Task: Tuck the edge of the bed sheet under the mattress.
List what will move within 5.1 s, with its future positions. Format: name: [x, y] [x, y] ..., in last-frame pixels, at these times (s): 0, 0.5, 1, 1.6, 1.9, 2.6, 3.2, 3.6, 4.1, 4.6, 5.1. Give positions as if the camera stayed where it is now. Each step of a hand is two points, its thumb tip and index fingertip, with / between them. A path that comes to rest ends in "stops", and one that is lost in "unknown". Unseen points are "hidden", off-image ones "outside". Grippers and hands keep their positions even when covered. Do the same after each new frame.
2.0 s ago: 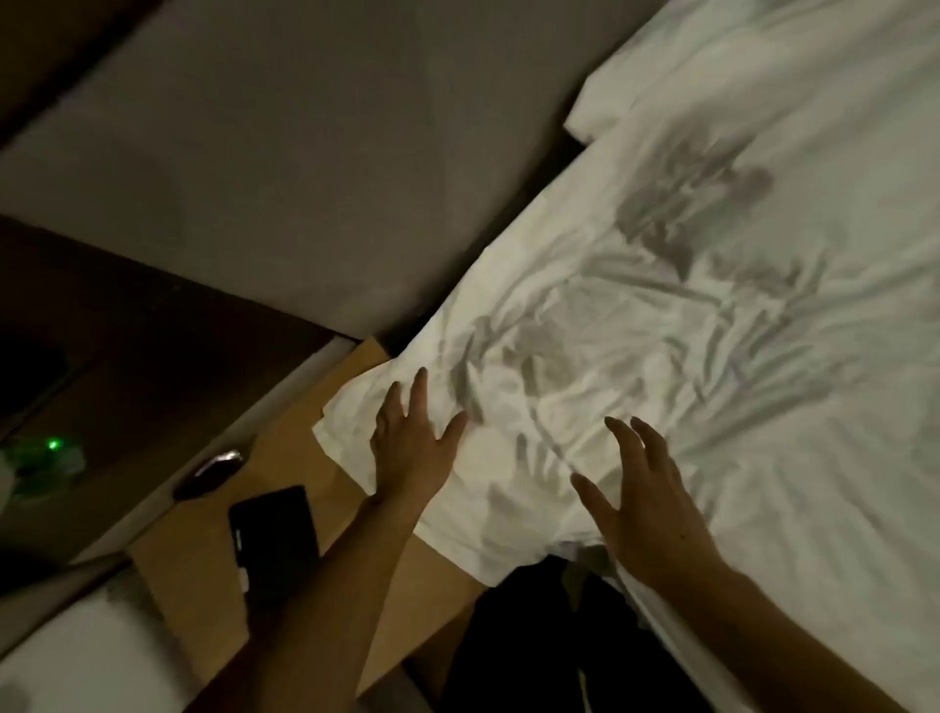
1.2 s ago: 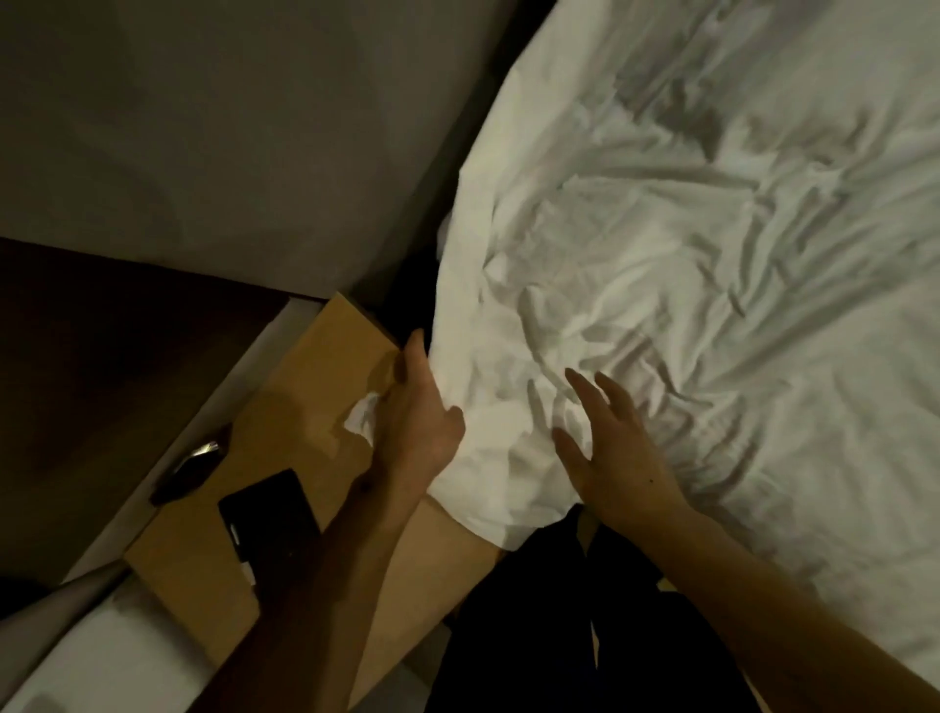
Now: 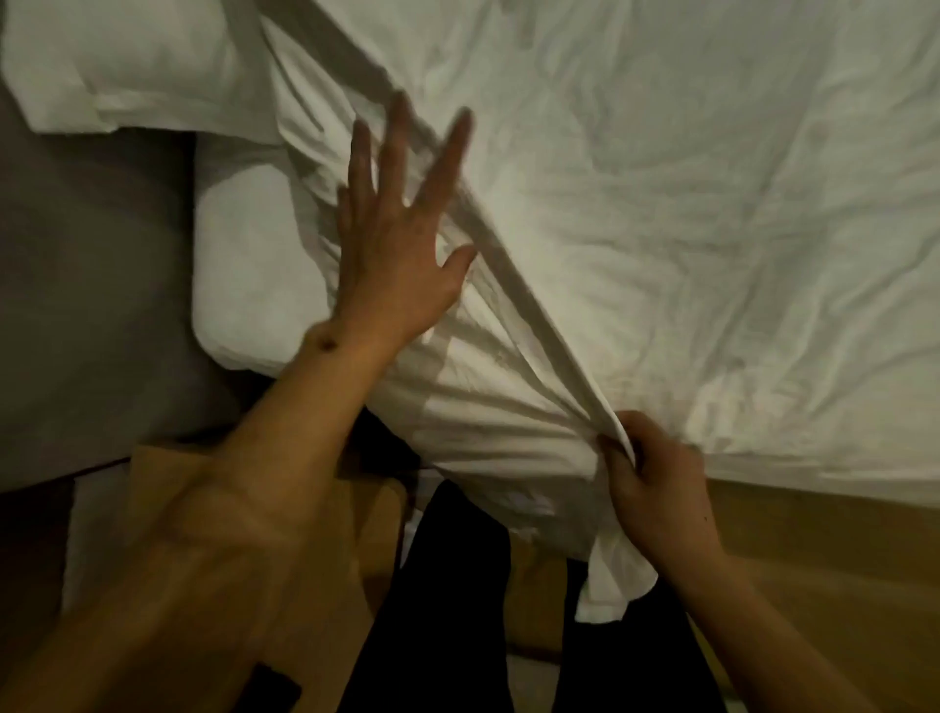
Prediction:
white duvet with dark stripe: [632, 235] [793, 198] [835, 236] outside outside outside outside outside stops
left hand: [480, 242]/[459, 121] [617, 256]/[718, 123] [778, 201]/[819, 190] outside outside outside outside outside outside [793, 487]/[797, 425] [751, 464]/[676, 384]
right hand: [609, 436]/[591, 423] [829, 497]/[829, 468] outside outside outside outside outside outside outside [902, 527]/outside [857, 487]/[919, 430]

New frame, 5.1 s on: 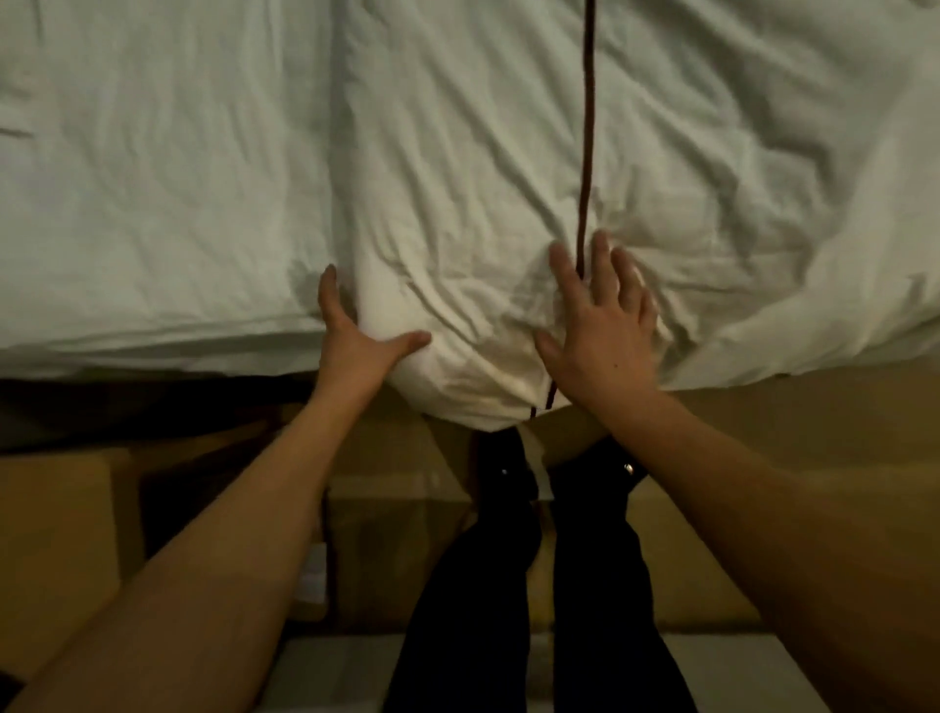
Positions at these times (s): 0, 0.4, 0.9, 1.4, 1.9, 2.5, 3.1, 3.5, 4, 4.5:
white duvet with dark stripe: [646, 191] [619, 208] [632, 232] [769, 68] [769, 68] [806, 85] [840, 87] [849, 69] [845, 87] [820, 67]
left hand: [429, 332]/[333, 265] [463, 404]/[373, 289] [417, 400]/[365, 347] [572, 274]/[556, 175] outside outside outside outside outside outside
right hand: [537, 329]/[567, 246] [538, 334]/[554, 253] [565, 366]/[555, 287] [659, 305]/[679, 211] outside outside outside outside outside outside

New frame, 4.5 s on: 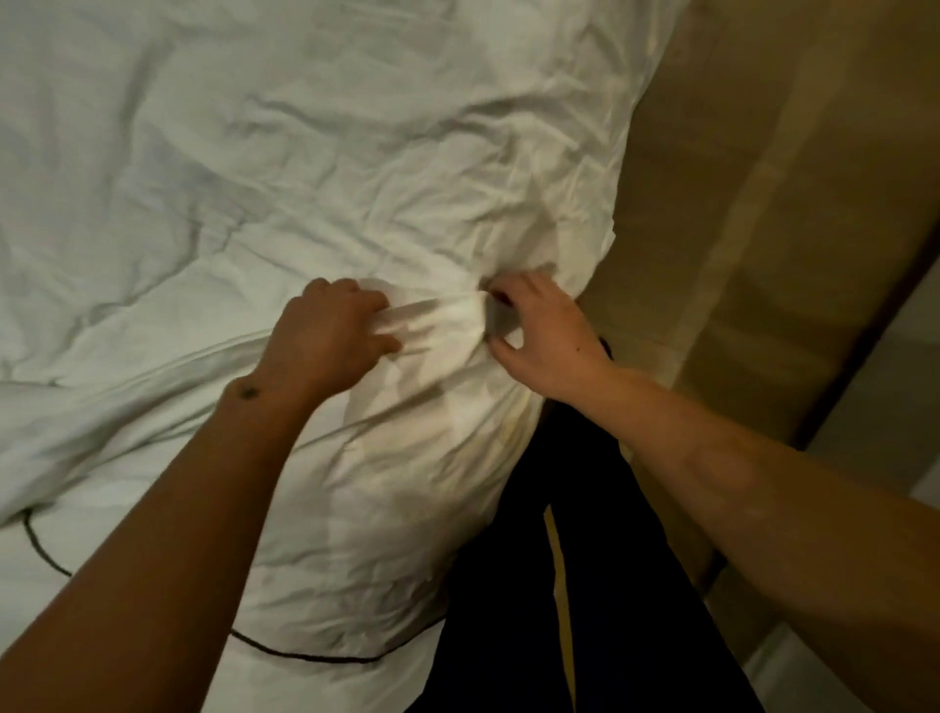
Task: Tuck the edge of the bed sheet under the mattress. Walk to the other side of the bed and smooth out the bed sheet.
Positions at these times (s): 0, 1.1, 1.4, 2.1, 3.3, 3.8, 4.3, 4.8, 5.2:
white duvet with dark stripe: [294, 294] [59, 212] stops

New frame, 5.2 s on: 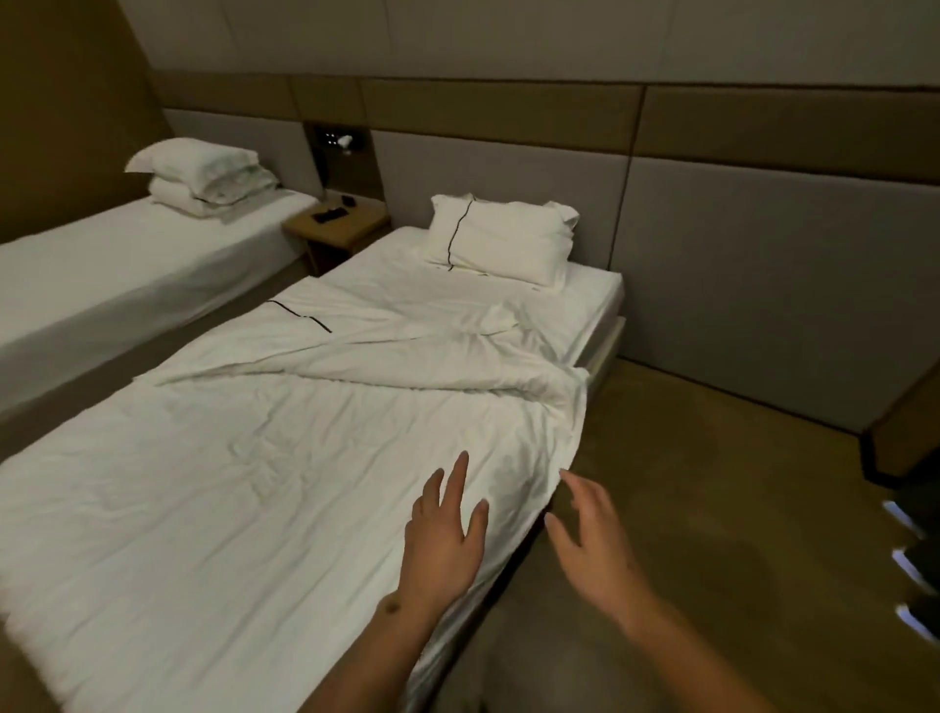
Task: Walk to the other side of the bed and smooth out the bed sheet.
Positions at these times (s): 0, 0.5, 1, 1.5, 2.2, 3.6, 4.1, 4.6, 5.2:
white duvet with dark stripe: [294, 456] [294, 456] [294, 456] [294, 456] [399, 420] [345, 446] [355, 452] [346, 472] [335, 472]
left hand: [481, 496]/[461, 449] [555, 391]/[527, 365] [523, 327]/[499, 328] [488, 292]/[462, 293] [504, 316]/[484, 313] [442, 382]/[400, 363] [424, 495]/[383, 473] [418, 598]/[362, 586] [475, 536]/[437, 516]
right hand: [547, 515]/[558, 468] [593, 391]/[589, 361] [551, 346]/[547, 329] [514, 318]/[505, 313] [507, 327]/[499, 323] [536, 351]/[520, 345] [573, 376]/[549, 375] [576, 459]/[546, 455] [572, 450]/[557, 438]

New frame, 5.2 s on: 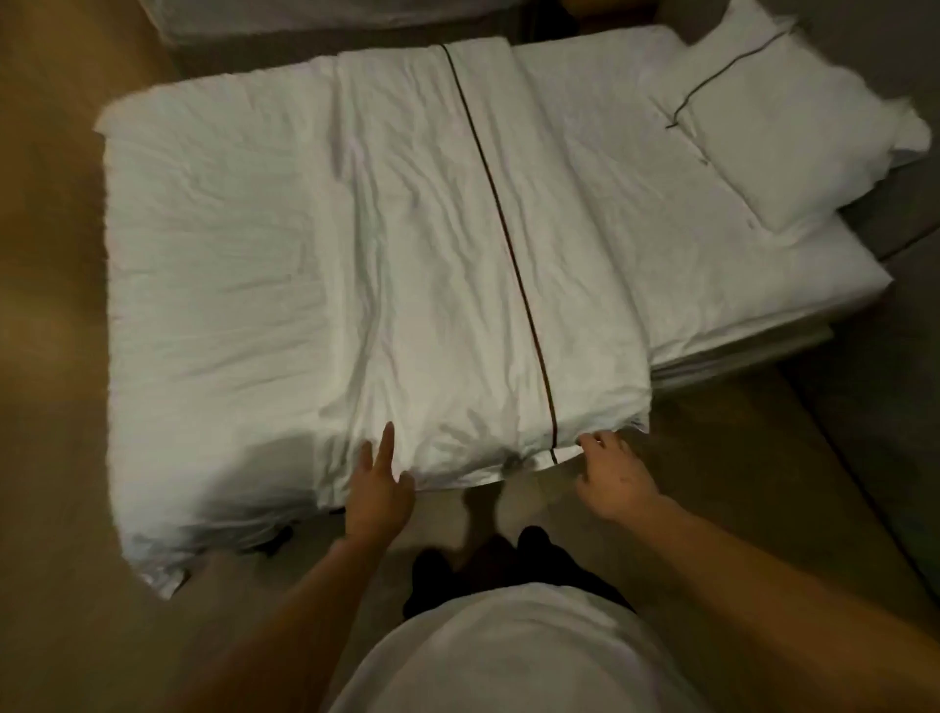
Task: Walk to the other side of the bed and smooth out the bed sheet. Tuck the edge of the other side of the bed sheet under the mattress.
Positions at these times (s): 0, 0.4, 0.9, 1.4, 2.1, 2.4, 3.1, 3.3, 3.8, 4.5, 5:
white duvet with dark stripe: [367, 287] [367, 287] [438, 299] [439, 312] [440, 315] [440, 310] [436, 308] [429, 299] [397, 295] [397, 295] [353, 369]
left hand: [406, 471]/[386, 423] [562, 437]/[558, 386] [658, 384]/[669, 366] [644, 402]/[657, 391] [642, 406]/[656, 393] [638, 407]/[655, 396] [637, 417]/[656, 403] [632, 402]/[640, 374] [461, 378]/[439, 340] [310, 454]/[273, 420] [327, 469]/[307, 427]
right hand: [579, 472]/[579, 442] [661, 479]/[665, 460] [666, 419]/[660, 422] [648, 426]/[638, 431] [645, 411]/[649, 420] [640, 426]/[646, 428] [661, 451]/[657, 454] [667, 401]/[676, 396] [525, 374]/[525, 353] [370, 447]/[367, 425] [347, 471]/[348, 452]

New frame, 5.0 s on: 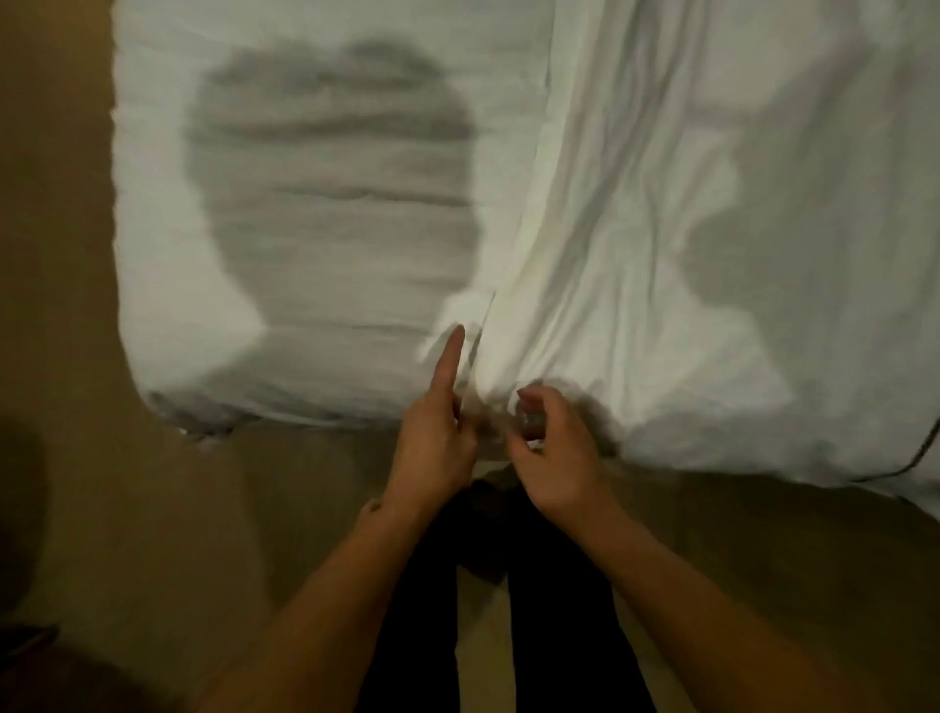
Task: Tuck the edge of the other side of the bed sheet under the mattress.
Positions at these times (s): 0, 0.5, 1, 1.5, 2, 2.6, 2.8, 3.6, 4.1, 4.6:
white duvet with dark stripe: [543, 221] [533, 178] outside outside outside [232, 189] [274, 260] [46, 218] outside hidden
left hand: [475, 414]/[461, 328] [406, 429]/[396, 355] outside outside [217, 154]/[215, 133] [120, 353]/[147, 369] [166, 351]/[172, 370] outside outside unknown
right hand: [507, 431]/[515, 394] [474, 465]/[479, 422] [591, 38]/outside [574, 90]/[578, 46] [299, 174]/[291, 91] [78, 327]/[58, 281] [110, 316]/[95, 269] outside outside unknown

